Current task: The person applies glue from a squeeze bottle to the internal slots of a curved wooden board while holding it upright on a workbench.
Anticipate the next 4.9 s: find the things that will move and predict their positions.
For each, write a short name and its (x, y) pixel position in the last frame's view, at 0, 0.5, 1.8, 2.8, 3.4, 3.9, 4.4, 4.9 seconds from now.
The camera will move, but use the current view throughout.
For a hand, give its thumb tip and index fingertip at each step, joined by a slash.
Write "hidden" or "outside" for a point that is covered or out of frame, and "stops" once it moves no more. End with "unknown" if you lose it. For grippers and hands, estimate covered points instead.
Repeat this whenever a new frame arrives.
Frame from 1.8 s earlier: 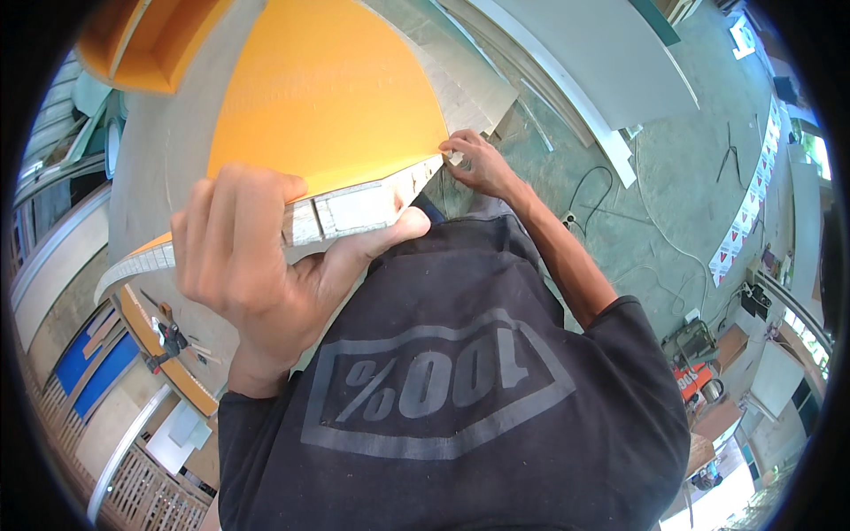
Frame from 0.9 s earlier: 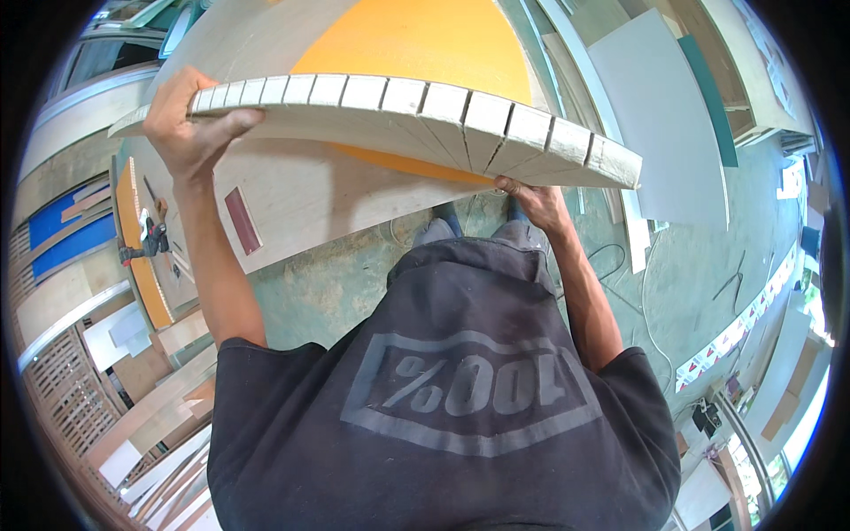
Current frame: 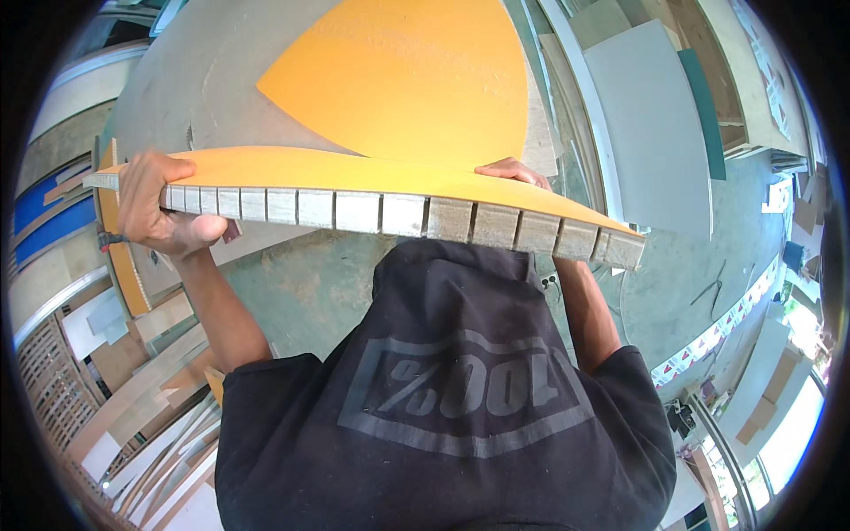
curved slotted wooden board with orange face: (379, 192) (387, 205) (520, 207) (424, 199) (423, 201) (416, 218) (413, 236) (417, 219)
left hand: (231, 224)/(185, 172) (226, 244)/(185, 192) (474, 212)/(482, 172) (496, 237)/(505, 189) (456, 237)/(479, 182) (452, 247)/(474, 197) (495, 217)/(518, 206) (518, 223)/(526, 196)
right hand: (500, 192)/(480, 175) (497, 189)/(481, 176) (509, 193)/(532, 174) (479, 188)/(490, 168) (486, 189)/(496, 169) (491, 189)/(499, 180) stops

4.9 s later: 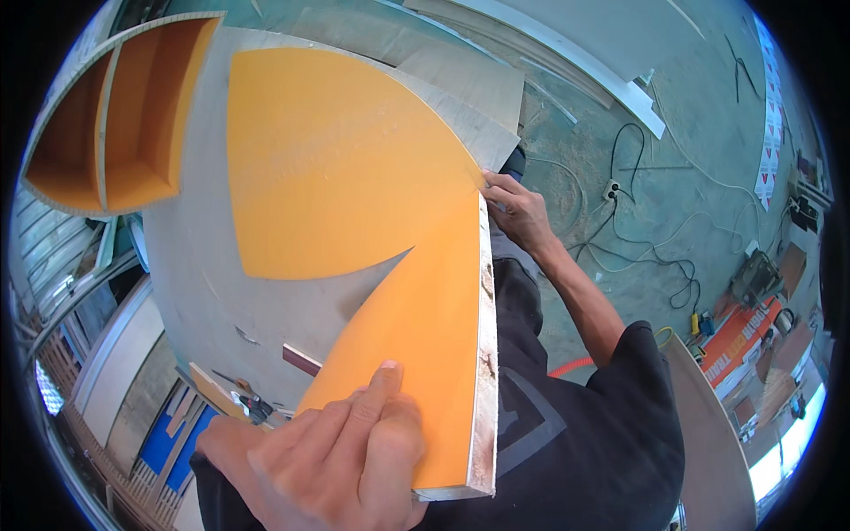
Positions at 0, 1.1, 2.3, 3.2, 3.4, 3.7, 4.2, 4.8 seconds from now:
curved slotted wooden board with orange face: (412, 345) (396, 320) (402, 289) (372, 318) (374, 318) (385, 314) (451, 344) (411, 356)
left hand: (420, 417)/(399, 409) (397, 425)/(374, 404) (416, 395)/(384, 384) (402, 395)/(373, 349) (403, 396)/(375, 352) (407, 401)/(378, 371) (410, 416)/(386, 407) (398, 436)/(374, 434)
right hand: (485, 202)/(482, 192) (475, 202)/(476, 194) (471, 203)/(474, 182) (479, 191)/(476, 182) (490, 187)/(481, 175) (498, 188)/(494, 171) (512, 202)/(507, 199) (488, 206)/(481, 187)

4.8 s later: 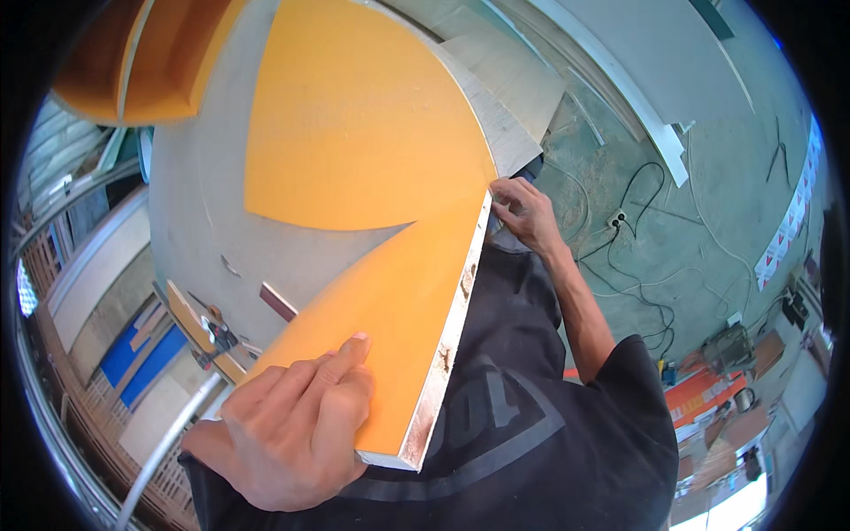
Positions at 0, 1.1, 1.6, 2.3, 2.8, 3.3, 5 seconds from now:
curved slotted wooden board with orange face: (385, 325) (353, 321) (353, 312) (385, 317) (381, 319) (381, 317) (455, 271)
left hand: (359, 398)/(339, 392) (379, 399)/(365, 399) (385, 393)/(369, 396) (371, 389)/(364, 397) (377, 393)/(365, 394) (372, 396)/(362, 393) (394, 379)/(384, 340)
right hand: (495, 204)/(494, 183) (558, 175)/(549, 170) (526, 227)/(537, 219) (502, 197)/(498, 185) (501, 198)/(498, 188) (499, 201)/(497, 193) (491, 194)/(494, 187)

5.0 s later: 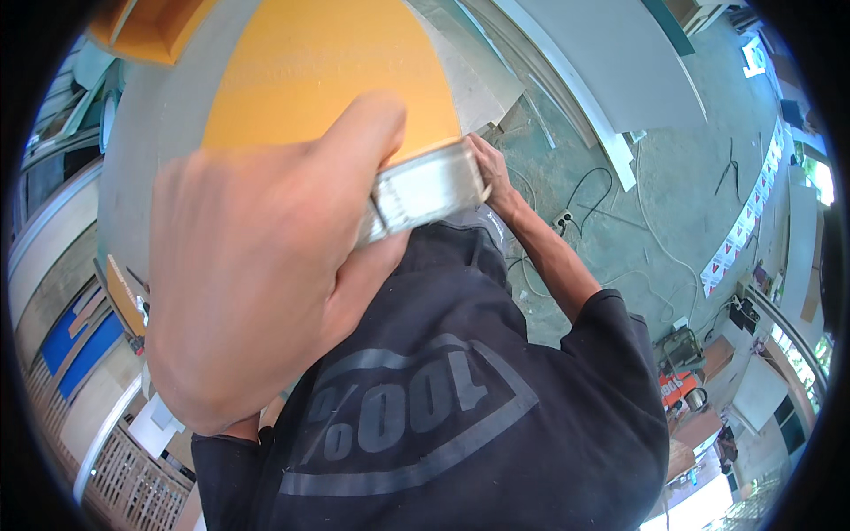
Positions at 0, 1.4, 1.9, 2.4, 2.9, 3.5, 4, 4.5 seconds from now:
curved slotted wooden board with orange face: (418, 192) (266, 211) (240, 217) (250, 202) (282, 164) (221, 309) (251, 290) (210, 360)
left hand: (367, 214)/(371, 139) (427, 105)/(400, 38) (495, 50)/outside (508, 41)/outside (147, 345)/(133, 327) (181, 342)/(157, 339) (190, 372)/(161, 364) (180, 366)/(156, 362)
right hand: (450, 153)/(454, 145) (453, 148)/(465, 121) (519, 115)/(526, 80) outside outside (170, 337)/(170, 201) (189, 326)/(198, 304) (173, 321)/(178, 312)

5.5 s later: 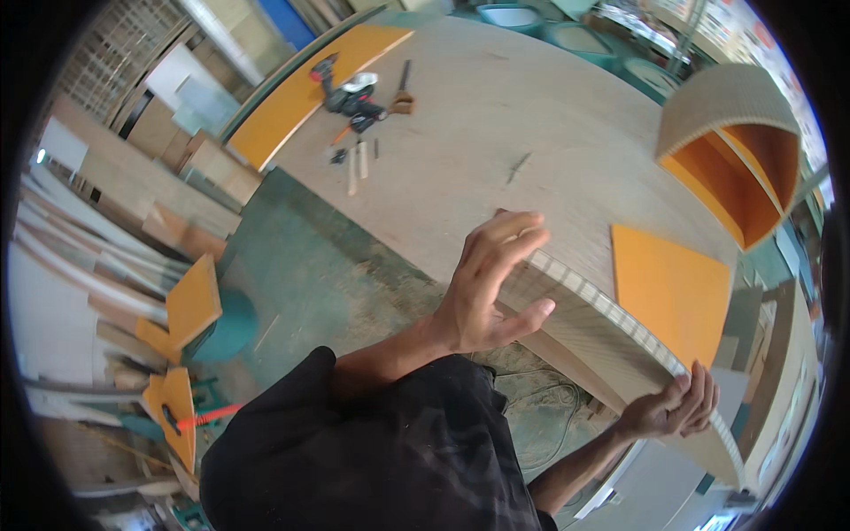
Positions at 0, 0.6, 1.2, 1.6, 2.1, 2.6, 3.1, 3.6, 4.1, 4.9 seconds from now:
curved slotted wooden board with orange face: (604, 345) (596, 327) (636, 332) (576, 341) (592, 352) (605, 361) (616, 368) (611, 337) (639, 365) (651, 359)
maroon sanding block: (487, 257) (487, 257) (462, 202) (390, 163) stops
white glue squeeze bottle: hidden hidden hidden (380, 208) (380, 208) (392, 207) (392, 225) (393, 261) (530, 156) (765, 382)
green bottle cap: hidden hidden hidden hidden hidden hidden hidden (386, 237) (532, 113) (732, 361)
left hand: (540, 286)/(540, 235) (473, 293)/(474, 265) (475, 252)/(474, 227) (385, 225)/(376, 206) (396, 230)/(393, 227) (405, 213)/(404, 205) (366, 315)/(365, 321) (396, 238)/(397, 250) (529, 122)/(537, 140) (742, 378)/(732, 384)
right hand: (689, 375)/(698, 364) (715, 365)/(720, 351) (735, 334)/(737, 331) (607, 253)/(630, 251) (591, 222)/(611, 216) (616, 215)/(631, 209) (744, 400)/(756, 389) (694, 337)/(695, 334) (684, 356)/(685, 351) (702, 359)/(710, 357)

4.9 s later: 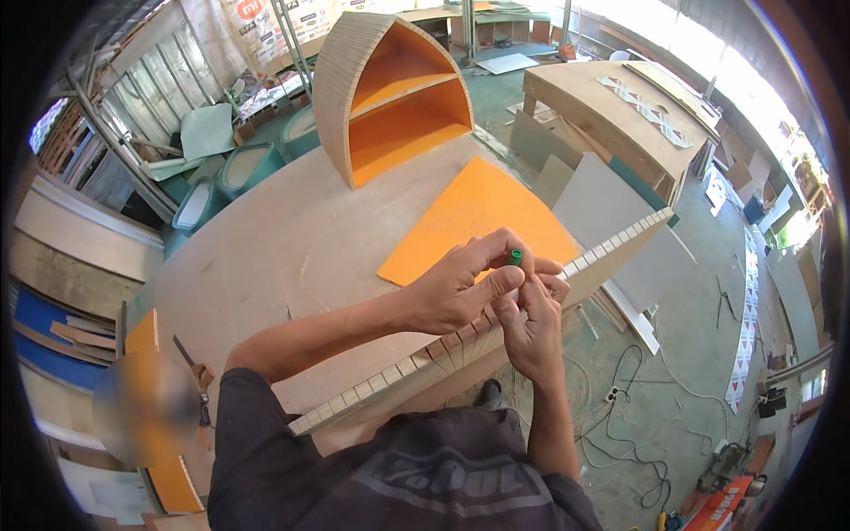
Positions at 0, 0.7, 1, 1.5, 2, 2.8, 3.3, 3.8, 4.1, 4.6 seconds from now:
curved slotted wooden board with orange face: (465, 352) (476, 347) (469, 347) (476, 342) (468, 339) (470, 341) (548, 283) (620, 266) (579, 282) (597, 297)
white glue squeeze bottle: (514, 288) (514, 274) (498, 283) (500, 285) (481, 271) (525, 272) (586, 251) (626, 291) (607, 304) (602, 301)
green bottle cap: (515, 256) (534, 251) (525, 246) (505, 246) (458, 254) (357, 386) hidden hidden hidden hidden
left hand: (523, 272)/(530, 276) (550, 249)/(547, 273) (539, 246)/(545, 260) (521, 256)/(494, 258) (468, 220)/(422, 258) (323, 335)/(316, 334) (447, 333)/(428, 286) (619, 222)/(606, 200) (632, 226)/(627, 205) (648, 261)/(648, 233)
right hand: (493, 295)/(503, 275) (512, 298)/(522, 275) (506, 294)/(512, 280) (495, 293)/(506, 280) (484, 292)/(495, 272) (503, 286)/(519, 265) (561, 271)/(566, 244) (603, 299)/(603, 296) (584, 310)/(584, 300) (582, 313)/(582, 301)

